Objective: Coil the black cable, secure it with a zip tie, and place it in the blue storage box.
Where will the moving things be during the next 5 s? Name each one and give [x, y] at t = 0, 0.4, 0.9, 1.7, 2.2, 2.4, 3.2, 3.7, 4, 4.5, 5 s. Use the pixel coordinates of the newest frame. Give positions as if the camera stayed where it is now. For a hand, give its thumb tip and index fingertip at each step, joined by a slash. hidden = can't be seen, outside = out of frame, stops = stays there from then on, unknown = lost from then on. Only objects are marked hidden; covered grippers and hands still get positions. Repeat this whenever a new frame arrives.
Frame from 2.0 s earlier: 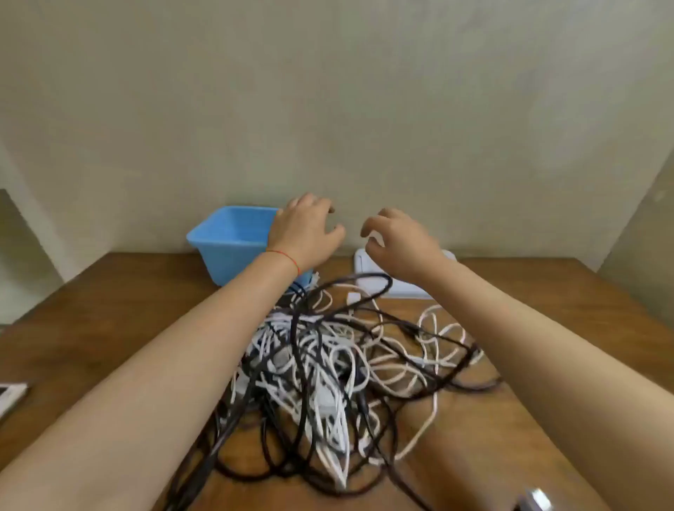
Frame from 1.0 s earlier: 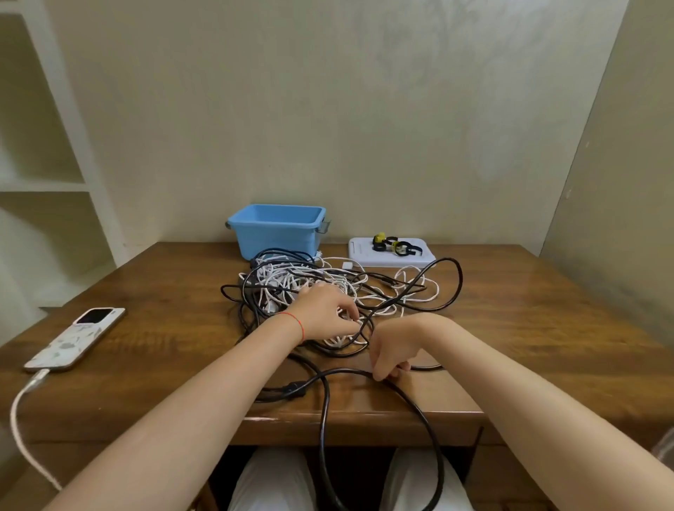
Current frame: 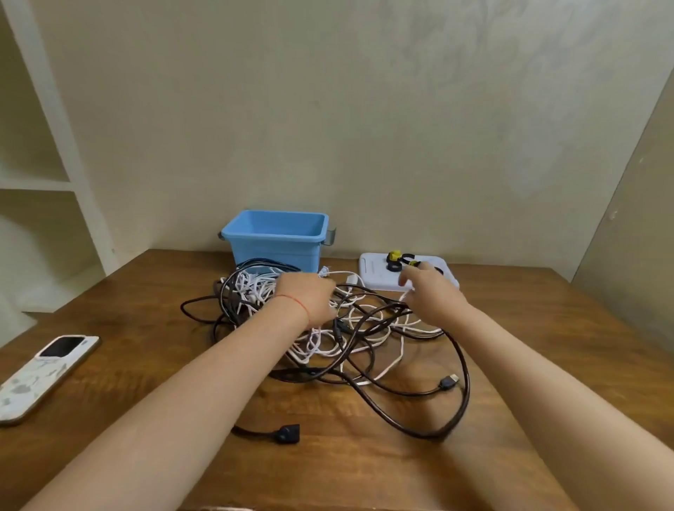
thick black HDMI cable: [409, 310] [370, 326] [423, 280] [431, 243] [381, 268] [402, 253] [385, 275] [427, 225] [409, 270] [444, 226] [447, 221]
left hand: [337, 301]/[328, 288] [364, 344]/[359, 330] [331, 274]/[322, 280] [285, 284]/[283, 298] [325, 274]/[332, 271] [320, 275]/[307, 277] [369, 272]/[361, 287] [368, 249]/[353, 273] [403, 262]/[391, 288] [392, 290]/[393, 310] [440, 206]/[437, 206]
right hand: [411, 291]/[402, 283] [369, 324]/[360, 319] [449, 276]/[436, 261] [456, 243]/[460, 250] [345, 270]/[348, 265] [380, 248]/[389, 252] [391, 271]/[395, 277] [486, 249]/[484, 252] [421, 275]/[428, 222] [479, 233]/[468, 246] [470, 280]/[469, 267]

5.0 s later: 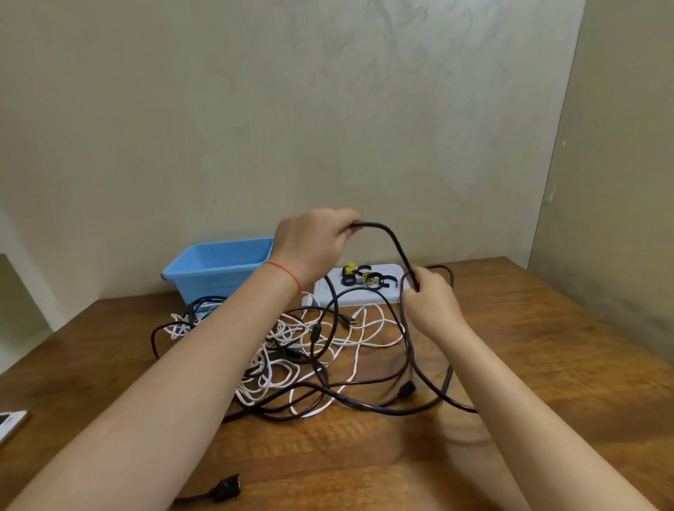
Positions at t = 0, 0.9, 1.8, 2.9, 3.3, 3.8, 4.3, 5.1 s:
thick black HDMI cable: [384, 230] [361, 302] [408, 325] [332, 289] [331, 307] [330, 279] [330, 291] [322, 254]
left hand: [355, 220]/[356, 220] [325, 294]/[325, 295] [300, 306]/[296, 317] [322, 264]/[333, 285] [316, 269]/[312, 283] [323, 262]/[315, 296] [326, 269]/[302, 300] [298, 251]/[304, 253]
right hand: [406, 287]/[407, 274] [380, 307]/[383, 307] [460, 310]/[461, 315] [328, 312]/[323, 305] [341, 315]/[335, 311] [333, 275]/[334, 277] [334, 297]/[336, 266] [324, 264]/[329, 258]

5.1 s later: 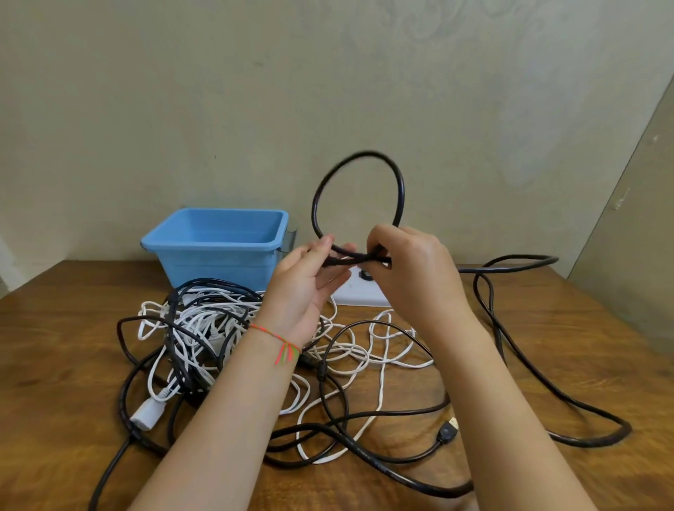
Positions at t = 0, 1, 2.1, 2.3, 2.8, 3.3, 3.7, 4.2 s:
thick black HDMI cable: [361, 248] [343, 322] [347, 295] [339, 279] [362, 266] [326, 258] [356, 265] [382, 280]
left hand: [329, 240]/[335, 243] [349, 270]/[349, 294] [318, 246]/[314, 276] [292, 239]/[302, 264] [324, 230]/[322, 268] [308, 235]/[301, 275] [339, 244]/[334, 264] [339, 266]/[372, 254]
right hand: [363, 261]/[371, 255] [319, 347]/[314, 286] [380, 282]/[388, 290] [375, 282]/[397, 300] [389, 245]/[388, 251] [355, 236]/[338, 267] [395, 229]/[376, 256] [408, 228]/[392, 247]

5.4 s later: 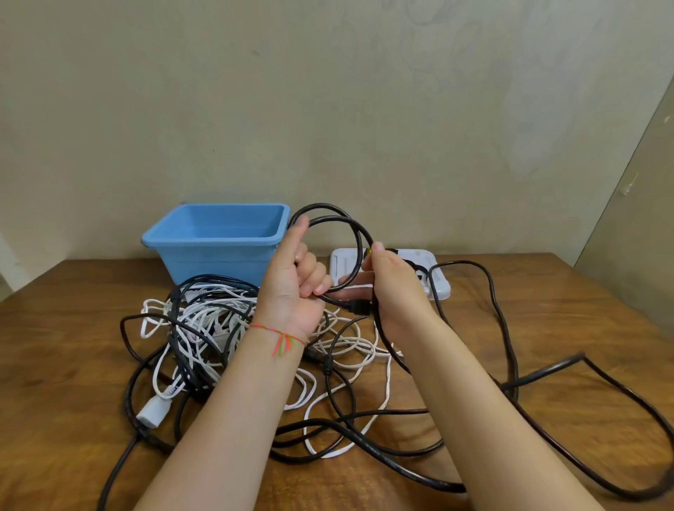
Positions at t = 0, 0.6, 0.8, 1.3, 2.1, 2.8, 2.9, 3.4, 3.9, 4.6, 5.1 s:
thick black HDMI cable: [335, 256] [343, 248] [379, 255] [384, 296] [390, 301] [368, 283] [360, 285] [362, 291] [356, 297] [385, 310] [346, 258]
left hand: [302, 219]/[293, 258] [307, 226]/[318, 272] [342, 236]/[361, 279] [369, 252]/[373, 276] [349, 257]/[363, 277] [336, 245]/[356, 249] [332, 247]/[350, 250] [334, 246]/[345, 270] [338, 251]/[343, 266] [360, 254]/[377, 287] [314, 225]/[312, 262]
right hand: [377, 245]/[360, 266] [343, 254]/[346, 278] [381, 266]/[375, 271] [409, 255]/[407, 243] [384, 249]/[371, 255] [386, 234]/[378, 256] [394, 222]/[377, 243] [418, 224]/[406, 236] [362, 257]/[362, 241] [371, 265]/[364, 274] [374, 269]/[370, 275]

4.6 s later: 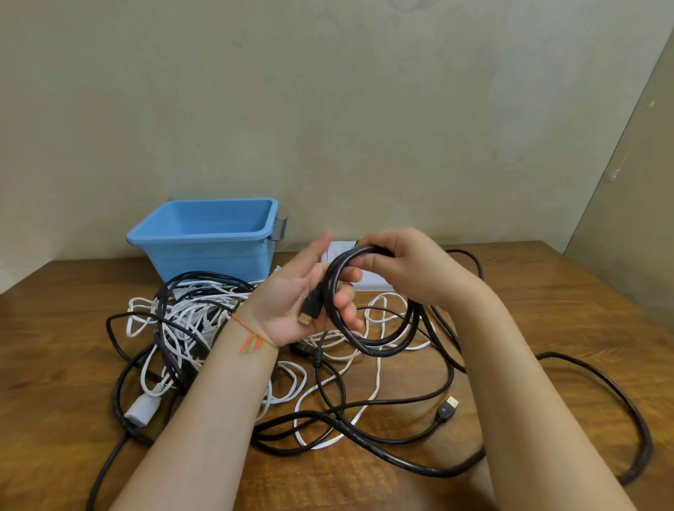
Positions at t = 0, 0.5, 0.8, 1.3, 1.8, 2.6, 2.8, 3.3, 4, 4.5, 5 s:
thick black HDMI cable: [371, 300] [331, 250] [338, 247] [402, 251] [399, 267] [418, 304] [430, 314] [352, 305] [346, 293] [362, 341] [401, 259]
left hand: [343, 244]/[362, 277] [297, 217]/[296, 254] [310, 223]/[320, 257] [390, 266]/[396, 284] [367, 276]/[389, 261] [415, 300]/[417, 286] [415, 286]/[411, 304] [309, 186]/[338, 275] [353, 255]/[335, 279] [388, 248]/[370, 288] [385, 246]/[388, 276]
right hand: [356, 255]/[350, 265] [360, 260]/[357, 266] [364, 238]/[355, 250] [461, 201]/[435, 223] [414, 207]/[400, 225] [418, 266]/[397, 230] [434, 264]/[412, 234] [393, 275]/[373, 216] [386, 244]/[386, 255] [368, 300]/[362, 302] [420, 231]/[433, 246]

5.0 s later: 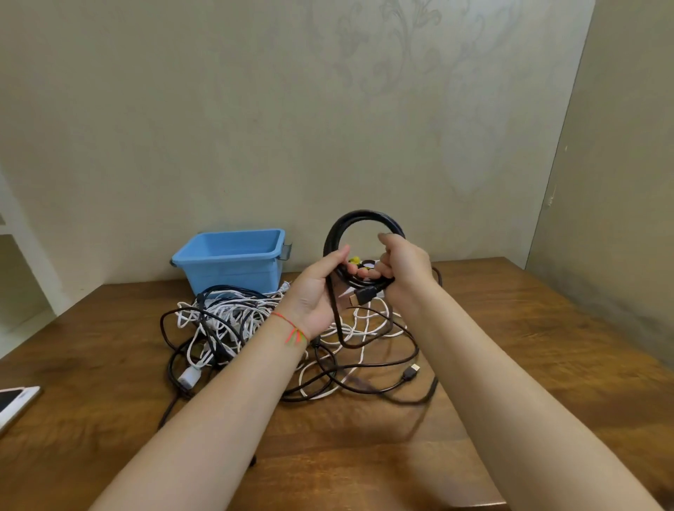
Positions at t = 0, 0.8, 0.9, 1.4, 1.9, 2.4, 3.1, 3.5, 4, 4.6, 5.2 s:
thick black HDMI cable: [364, 256] [331, 255] [327, 281] [346, 253] [331, 279] [332, 316] [327, 295] [330, 277] [346, 278] [361, 272] [350, 290]
left hand: [352, 247]/[353, 262] [326, 227]/[316, 246] [336, 252]/[324, 257] [333, 244]/[332, 252] [335, 245]/[322, 256] [342, 263]/[325, 277] [327, 237]/[324, 262] [297, 231]/[296, 254] [267, 238]/[279, 262] [291, 272]/[309, 272] [299, 245]/[307, 260]
right hand: [379, 240]/[386, 248] [347, 243]/[356, 226] [341, 252]/[338, 224] [370, 238]/[359, 245] [344, 266]/[352, 242] [321, 276]/[336, 259] [335, 259]/[346, 241] [341, 276]/[341, 275] [358, 265]/[356, 255] [362, 250]/[348, 256] [342, 256]/[335, 269]

